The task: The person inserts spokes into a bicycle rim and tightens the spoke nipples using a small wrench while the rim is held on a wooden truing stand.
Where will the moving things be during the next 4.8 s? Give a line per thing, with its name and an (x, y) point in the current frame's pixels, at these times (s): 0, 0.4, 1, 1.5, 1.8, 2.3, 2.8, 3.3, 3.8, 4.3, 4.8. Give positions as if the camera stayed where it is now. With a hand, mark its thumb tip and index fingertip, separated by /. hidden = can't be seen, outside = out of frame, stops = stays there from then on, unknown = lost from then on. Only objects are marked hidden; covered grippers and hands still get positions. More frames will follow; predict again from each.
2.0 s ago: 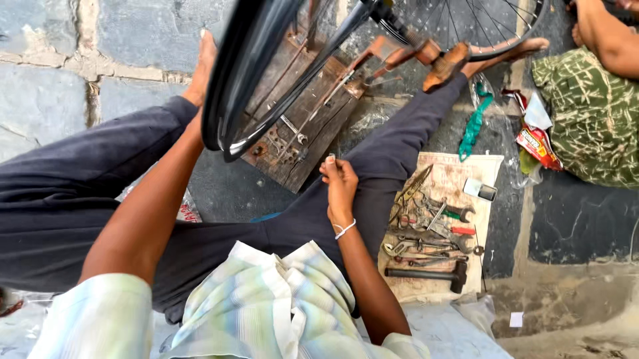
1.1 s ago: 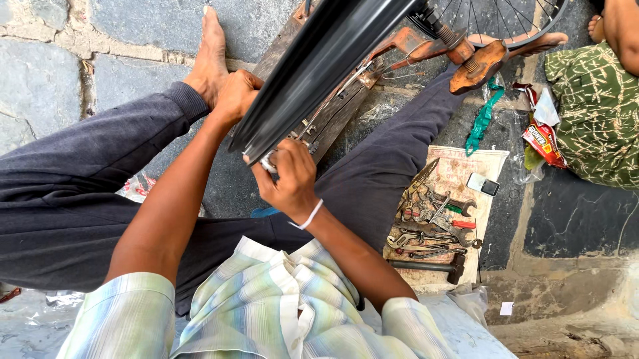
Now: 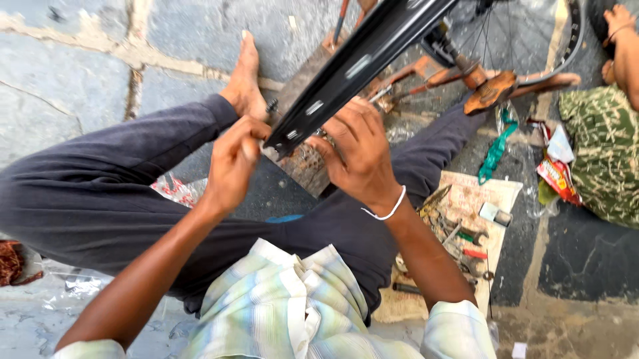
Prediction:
black spoked bicycle wheel rim: (359, 60) outside outside outside outside (471, 4) (328, 72) (350, 93) (359, 93) (359, 96) (361, 101)
small round silver spoke wrench: (319, 134) hidden hidden hidden hidden (424, 40) (352, 175) (347, 169) hidden hidden hidden
left hand: (262, 143)/(267, 140) (361, 147)/(348, 90) (398, 131)/(383, 76) (395, 130)/(385, 45) (414, 115)/(390, 48) (416, 94)/outside (269, 70)/(264, 64) (297, 118)/(292, 115) (300, 117)/(295, 114) (268, 136)/(265, 123) (284, 165)/(281, 139)
right hand: (311, 142)/(323, 123) (350, 112)/(352, 73) (402, 102)/(430, 55) (392, 104)/(422, 37) (386, 67)/(426, 14) (430, 62)/(428, 58) (355, 174)/(351, 177) (347, 170)/(344, 174) (314, 153)/(320, 145) (322, 145)/(323, 140) (318, 144)/(324, 142)

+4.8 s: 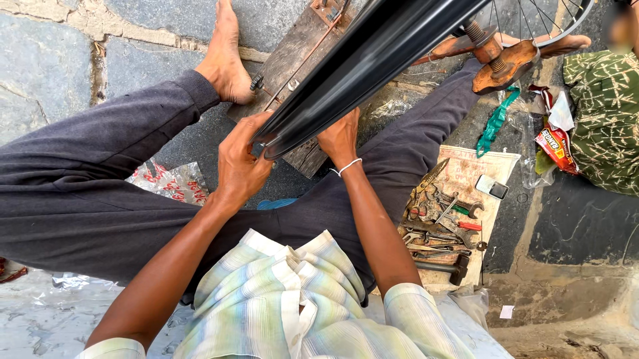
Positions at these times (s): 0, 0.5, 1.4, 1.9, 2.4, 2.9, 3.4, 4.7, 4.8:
black spoked bicycle wheel rim: (364, 65) (362, 64) (311, 56) (330, 57) outside outside outside outside outside
left hand: (275, 141)/(271, 112) (259, 158)/(212, 81) (276, 142)/(268, 133) (247, 166)/(230, 140) (332, 165)/(287, 60) (454, 152)/outside (474, 164)/(438, 65) (462, 158)/(443, 30) (463, 152)/(451, 16)
right hand: (312, 112)/(318, 109) (319, 114)/(318, 103) (309, 108)/(313, 98) (306, 109)/(312, 99) (343, 133)/(360, 87) (439, 105)/(525, 31) (500, 107)/outside (454, 42)/(468, 6) (450, 37)/(457, 8)

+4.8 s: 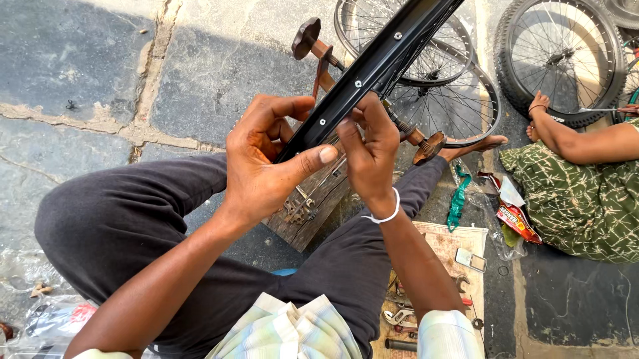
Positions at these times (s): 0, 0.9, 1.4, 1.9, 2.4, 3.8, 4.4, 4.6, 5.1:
black spoked bicycle wheel rim: (379, 68) (363, 73) (348, 83) (353, 83) (358, 88) (274, 155) stops
left hand: (332, 156)/(311, 103) (323, 156)/(309, 107) (313, 161)/(290, 90) (318, 157)/(298, 110) (318, 162)/(303, 119) (214, 209)/(220, 217) (241, 217)/(245, 223) (245, 217)/(248, 222) (257, 211)/(250, 207)
right hand: (336, 124)/(336, 112) (308, 112)/(324, 95) (315, 140)/(328, 124) (321, 154)/(326, 107) (305, 139)/(319, 115) (288, 199)/(301, 218) (279, 195)/(295, 214) stops

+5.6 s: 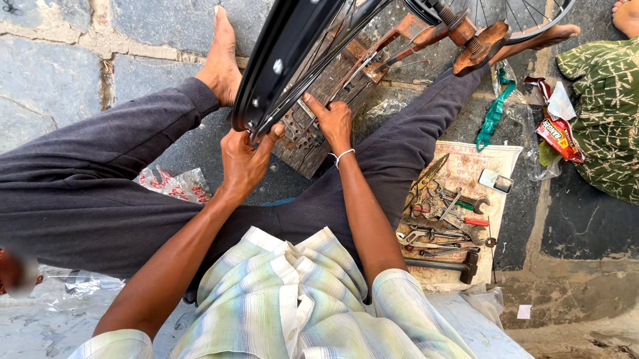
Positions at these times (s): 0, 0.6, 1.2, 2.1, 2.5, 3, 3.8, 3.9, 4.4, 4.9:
black spoked bicycle wheel rim: (304, 55) (319, 34) (311, 53) outside outside outside outside outside outside outside
small round silver spoke wrench: hidden hidden hidden hidden (393, 84) (413, 35) hidden hidden hidden hidden
left hand: (281, 127)/(273, 126) (331, 65)/(294, 7) (286, 131)/(279, 123) (356, 136)/(320, 33) (364, 142)/(326, 58) (355, 140)/(288, 28) (394, 107)/outside (393, 106)/(367, 1) (388, 111)/(359, 2) (398, 132)/outside
right hand: (306, 99)/(326, 121) (322, 101)/(334, 119) (309, 99)/(329, 123) (339, 114)/(363, 50) (367, 87)/(394, 55) (389, 77)/(455, 16) (388, 73)/(377, 5) (385, 76)/outside (353, 28)/outside (372, 34)/outside

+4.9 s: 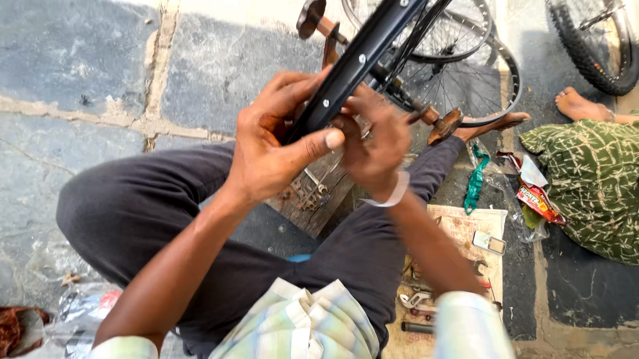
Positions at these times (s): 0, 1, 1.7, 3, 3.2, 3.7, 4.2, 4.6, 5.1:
black spoked bicycle wheel rim: (374, 55) (373, 59) (372, 57) (277, 143) (289, 145) (286, 150) (289, 148) (293, 143) (294, 144)
left hand: (341, 142)/(333, 75) (336, 144)/(310, 87) (336, 143)/(319, 103) (192, 168)/(214, 174) (222, 179)/(235, 187) (247, 204)/(247, 205) (268, 203)/(268, 204) (281, 200)/(278, 194) (279, 202)/(275, 206)
right hand: (327, 104)/(350, 73) (347, 101)/(353, 84) (342, 122)/(322, 87) (324, 188)/(327, 203) (310, 180)/(326, 199) (300, 178)/(319, 198) stops

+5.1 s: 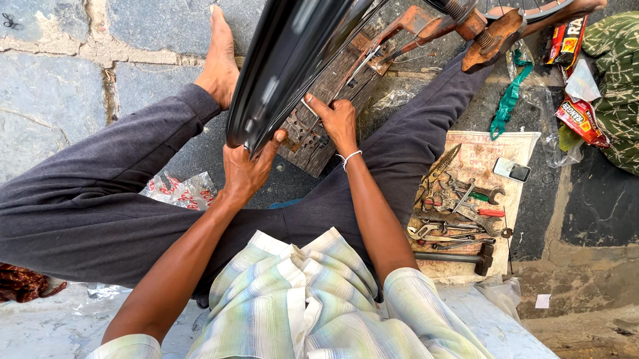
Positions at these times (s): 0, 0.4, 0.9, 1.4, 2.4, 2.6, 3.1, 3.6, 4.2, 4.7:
black spoked bicycle wheel rim: (297, 55) (305, 48) outside outside outside outside (316, 20) (335, 34) (340, 32) (329, 42)
small round silver spoke wrench: hidden (336, 113) (346, 95) (399, 69) hidden hidden (376, 106) (354, 117) (343, 113) (313, 106)
left hand: (281, 137)/(277, 139) (267, 150)/(255, 142) (325, 138)/(293, 71) (376, 105)/outside (397, 120)/outside (433, 89)/outside (219, 43)/(233, 47) (283, 74)/(276, 76) (290, 65)/(280, 71) (290, 70)/(274, 73)
right hand: (308, 99)/(330, 122) (319, 103)/(339, 118) (316, 103)/(334, 58) (336, 50)/(391, 20) (348, 84)/(401, 28) (418, 23)/outside (370, 119)/(368, 117) (354, 121)/(352, 122) (337, 120)/(339, 120) (306, 106)/(310, 97)

